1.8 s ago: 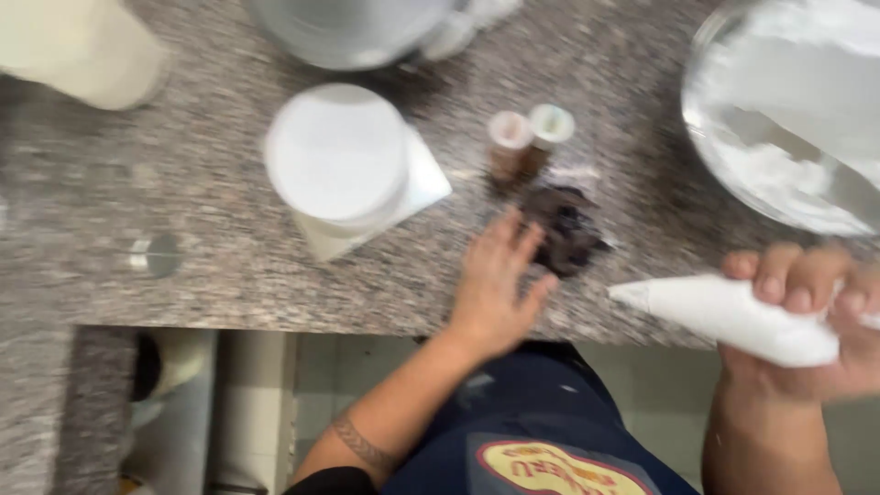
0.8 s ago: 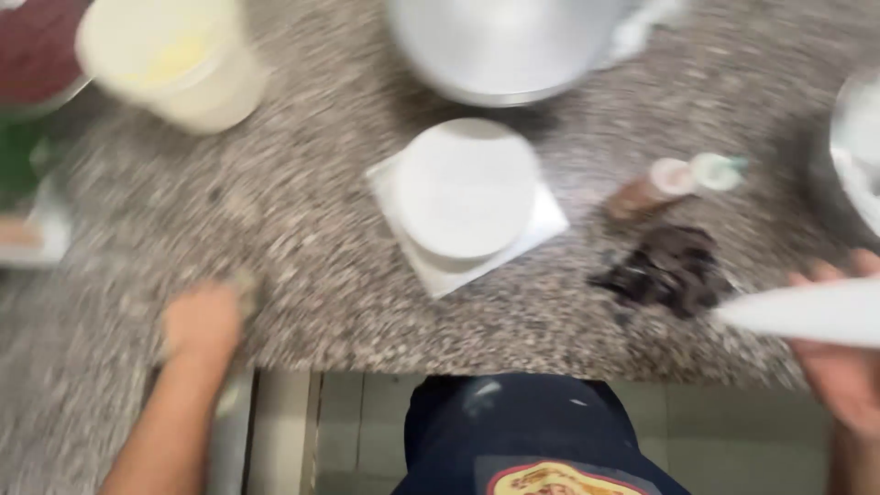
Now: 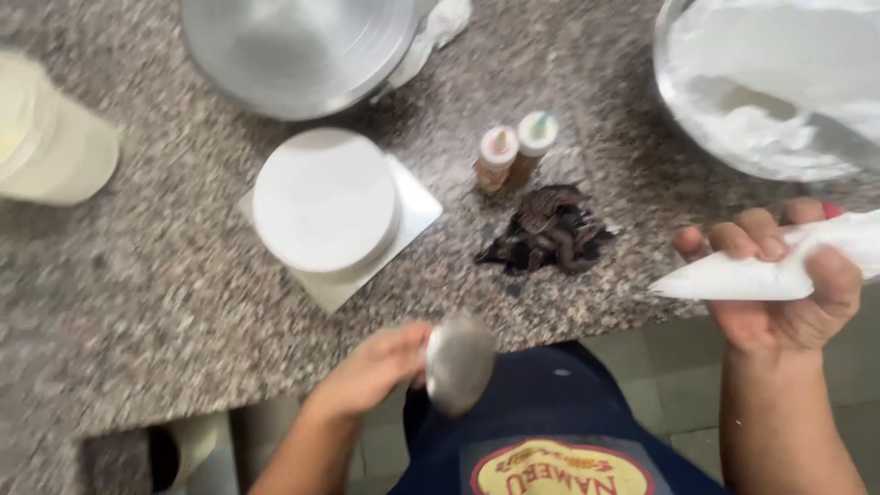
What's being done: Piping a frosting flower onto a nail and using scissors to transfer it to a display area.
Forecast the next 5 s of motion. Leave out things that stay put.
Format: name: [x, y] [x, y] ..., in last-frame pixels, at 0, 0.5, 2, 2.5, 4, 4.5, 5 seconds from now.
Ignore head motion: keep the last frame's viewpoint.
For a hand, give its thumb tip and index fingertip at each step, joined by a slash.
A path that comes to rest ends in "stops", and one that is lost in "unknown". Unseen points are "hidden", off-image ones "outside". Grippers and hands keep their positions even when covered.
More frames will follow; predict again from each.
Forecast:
metal flower nail: [458, 363] [530, 283] [590, 300] [602, 310] [608, 329] [603, 335] [598, 312]
white piping bag: [777, 268] [760, 286] [736, 332] [730, 345] hidden hidden hidden
left hand: [428, 353]/[448, 349] [518, 321]/[535, 312] [549, 292]/[547, 278] [554, 291]/[558, 280] [557, 311]/[570, 294] [569, 316]/[586, 293] [550, 310]/[558, 290]
right hand: [832, 282]/[826, 242] [811, 275]/[815, 292] [840, 360]/[819, 370] [817, 372]/[802, 366] unknown

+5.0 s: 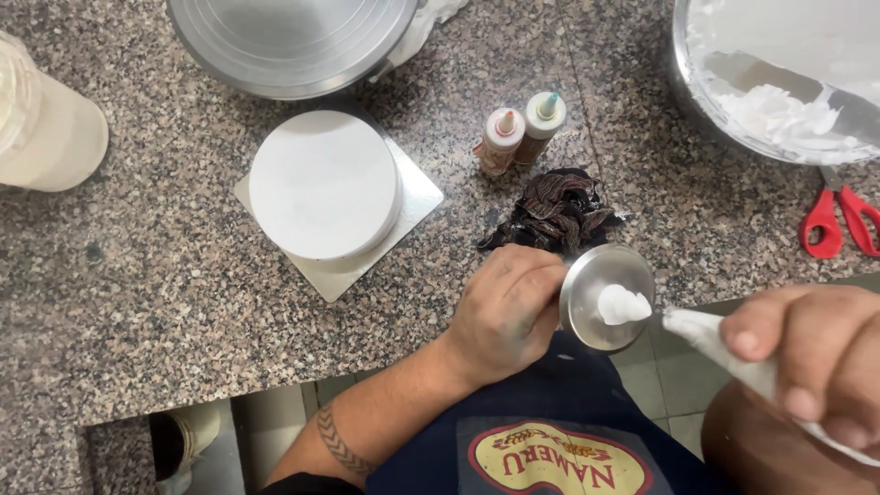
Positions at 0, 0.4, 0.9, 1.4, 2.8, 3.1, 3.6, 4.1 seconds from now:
metal flower nail: [606, 297] [611, 309] [613, 322] [611, 308] [600, 289] [597, 289] [602, 298] [607, 309]
white piping bag: hidden [733, 366] [754, 369] [726, 367] [763, 319] [708, 346] [711, 345] [753, 338]
left hand: [557, 295]/[566, 275] [566, 300]/[569, 284] [571, 305]/[583, 287] [563, 298]/[574, 281] [560, 301]/[569, 274] [555, 296]/[563, 272] [552, 285]/[566, 273] [563, 297]/[576, 280]

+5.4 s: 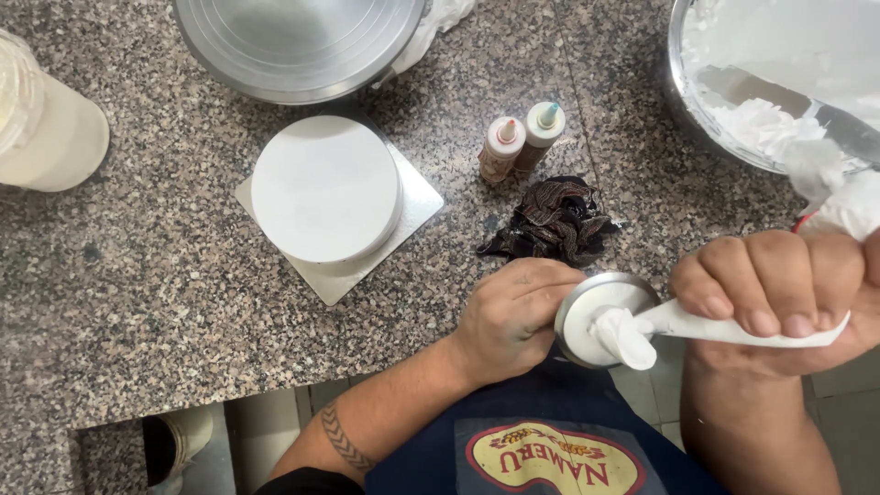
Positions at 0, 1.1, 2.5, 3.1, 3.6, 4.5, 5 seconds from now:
white piping bag: [756, 327] [754, 335] [753, 365] [710, 357] [735, 368] [724, 368] [737, 346]
left hand: [567, 309]/[582, 291] [568, 310]/[586, 290] [568, 304]/[582, 288] [570, 302]/[577, 284] [575, 312]/[587, 301] [573, 318]/[587, 307] [564, 325]/[587, 308]
right hand: outside/[840, 342] outside/[841, 347] outside/[866, 405] outside/[815, 426] outside/[856, 399] outside/[856, 423] outside/[850, 380]

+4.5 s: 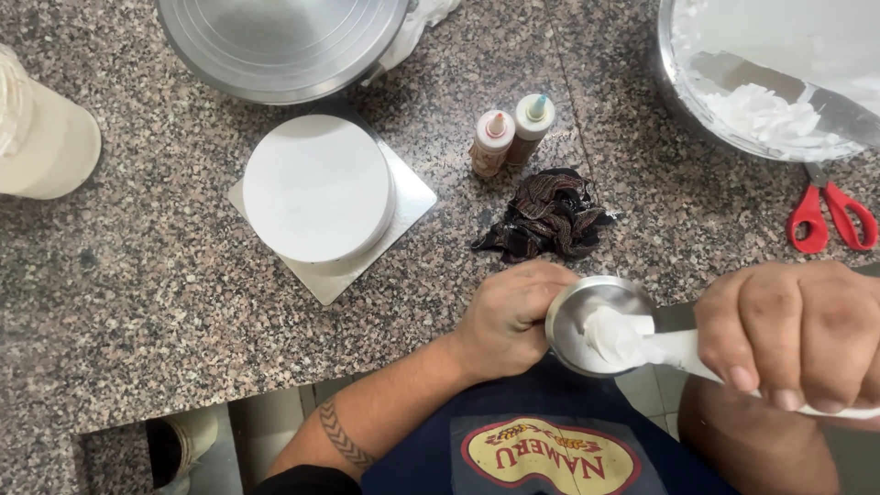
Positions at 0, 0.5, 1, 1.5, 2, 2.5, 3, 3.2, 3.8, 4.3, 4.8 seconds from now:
metal flower nail: [601, 325] [597, 313] [605, 307] [608, 331] [596, 294] [595, 287] [595, 304] [596, 314] [590, 296] [600, 315] [600, 310]
white piping bag: [715, 360] [727, 337] [685, 340] [711, 362] [823, 232] [705, 345] [677, 341] [690, 357] [715, 322] [685, 357] [711, 323]
left hand: [565, 313]/[577, 302] [556, 320]/[578, 303] [568, 309]/[584, 290] [561, 319]/[589, 302] [559, 298]/[572, 279] [570, 304]/[575, 280] [571, 306]/[575, 281] [573, 309]/[579, 288] [574, 308]/[577, 287] [575, 313]/[586, 292] [579, 320]/[588, 300]
right hand: outside/[847, 413] outside/[841, 369] [862, 431]/[813, 428] outside/[879, 406] outside [867, 452]/[819, 440] [876, 418]/[818, 433] outside/[848, 421] outside/[835, 379] [871, 435]/[831, 429] [876, 336]/[827, 374]

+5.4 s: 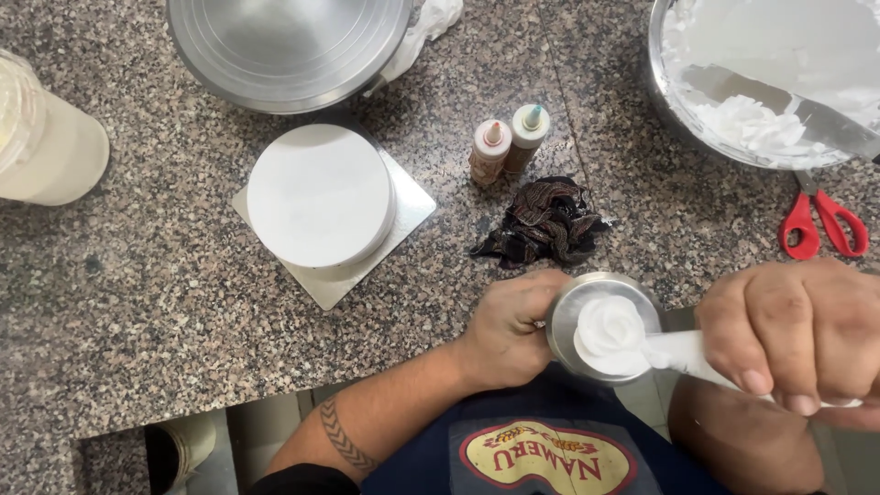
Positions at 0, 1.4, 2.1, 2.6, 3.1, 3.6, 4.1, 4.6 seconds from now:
metal flower nail: [604, 327] [599, 327] [602, 339] [608, 333] [512, 292] [468, 334] [435, 455] outside
white piping bag: [701, 357] [688, 356] [699, 355] [717, 324] [651, 243] [643, 162] stops
gold spray bottle with blue nozzle: [524, 138] [524, 138] [524, 138] [524, 138] [524, 138] [524, 138] [563, 122] outside
left hand: [579, 327]/[589, 307] [577, 326]/[586, 307] [570, 332]/[592, 316] [573, 330]/[597, 316] [490, 304]/[501, 274] [462, 345]/[467, 319] [452, 429]/[428, 405] outside
right hand: [879, 406]/[854, 407] [878, 402]/[837, 406] outside/[847, 402] outside/[833, 344] [587, 295]/[602, 313] [577, 223]/[583, 190] [544, 146]/[547, 107] [699, 465]/[681, 416]

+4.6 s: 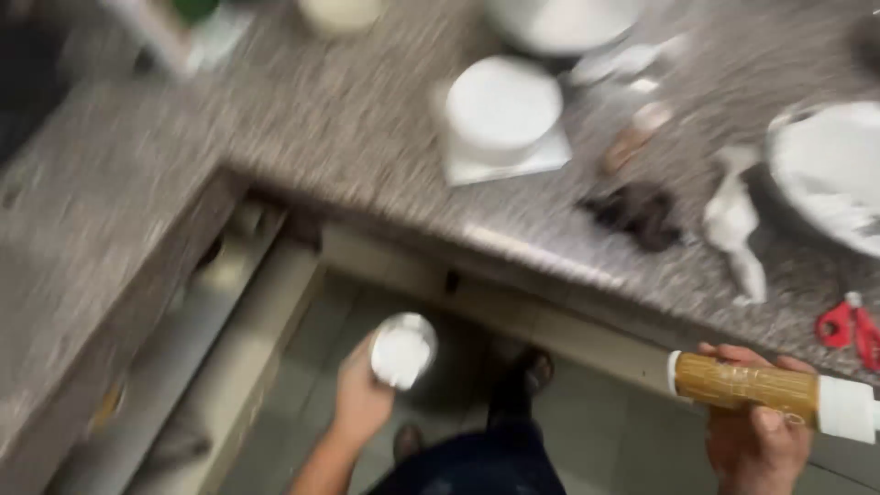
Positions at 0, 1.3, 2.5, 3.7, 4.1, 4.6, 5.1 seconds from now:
metal flower nail: [403, 349] [239, 460] [224, 422] [254, 419] [263, 414] [261, 400] [269, 395]
gold spray bottle with blue nozzle: [770, 392] [428, 464] [444, 493] outside outside outside [532, 494]
left hand: [388, 378]/[402, 342] [227, 491]/[225, 482] [200, 443]/[192, 436] [231, 429]/[218, 431] [237, 423]/[222, 427] [234, 408]/[215, 412] [240, 401]/[226, 400]
right hand: [714, 412]/[709, 381] [470, 461]/[464, 416] [491, 483]/[493, 444] [507, 490]/[513, 454] [517, 481]/[523, 453] [530, 490]/[536, 450] [571, 464]/[544, 419]

